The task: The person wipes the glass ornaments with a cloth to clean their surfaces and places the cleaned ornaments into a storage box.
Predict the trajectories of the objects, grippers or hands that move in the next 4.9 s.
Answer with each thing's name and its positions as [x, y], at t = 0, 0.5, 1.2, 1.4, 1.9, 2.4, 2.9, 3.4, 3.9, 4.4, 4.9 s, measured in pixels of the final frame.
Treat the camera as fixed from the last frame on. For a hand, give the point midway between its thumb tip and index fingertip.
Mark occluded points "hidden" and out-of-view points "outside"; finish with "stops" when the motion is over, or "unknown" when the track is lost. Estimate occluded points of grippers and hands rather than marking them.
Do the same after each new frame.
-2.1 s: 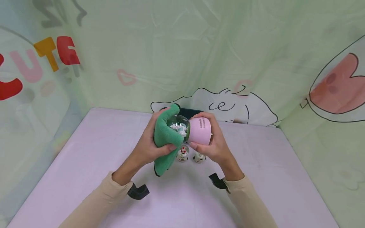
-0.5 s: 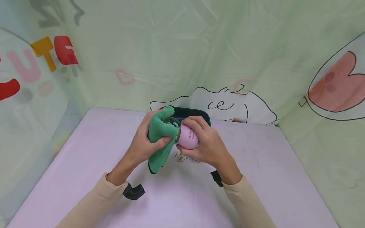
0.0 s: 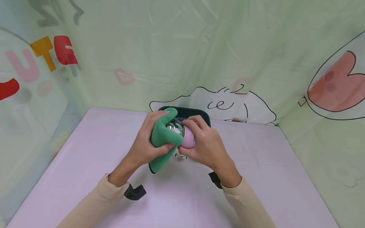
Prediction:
green cleaning cloth: [163, 137] [163, 138] [154, 142] [150, 142] [143, 141] [137, 144] [133, 144] [130, 145] stops
large snow globe with pink base: [180, 134] [181, 134] [179, 136] [178, 135] [179, 132] [184, 122] [183, 118] [180, 114] [178, 110] [176, 112] [175, 113]
left hand: [180, 129] [181, 127] [174, 130] [170, 130] [160, 129] [153, 131] [148, 132] [145, 133] [144, 133] stops
right hand: [189, 135] [191, 135] [189, 137] [190, 137] [189, 134] [191, 125] [189, 119] [187, 112] [187, 105] [184, 107] [183, 109]

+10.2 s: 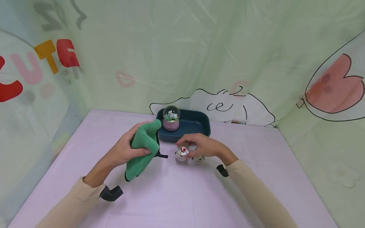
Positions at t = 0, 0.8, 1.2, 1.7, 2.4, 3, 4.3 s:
green cleaning cloth: [143, 147] [147, 143] [152, 142] [156, 142] [158, 141] [156, 140] [155, 142]
small white-based snow globe with red figure: [182, 153] [184, 140] [183, 133] [177, 133] [175, 132] [172, 132] [172, 134]
left hand: [161, 136] [165, 132] [169, 132] [174, 132] [176, 129] [174, 127] [172, 126]
right hand: [189, 152] [186, 137] [188, 134] [184, 134] [181, 133] [180, 132] [178, 134]

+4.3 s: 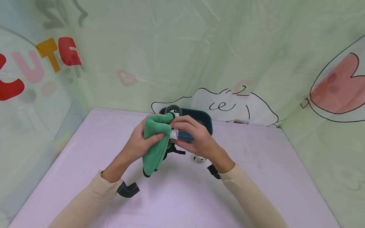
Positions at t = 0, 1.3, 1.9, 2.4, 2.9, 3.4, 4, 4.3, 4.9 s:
left hand: [173, 126] [175, 127] [176, 130] [175, 130] [174, 128] [174, 126] [176, 129] [177, 130] [179, 131]

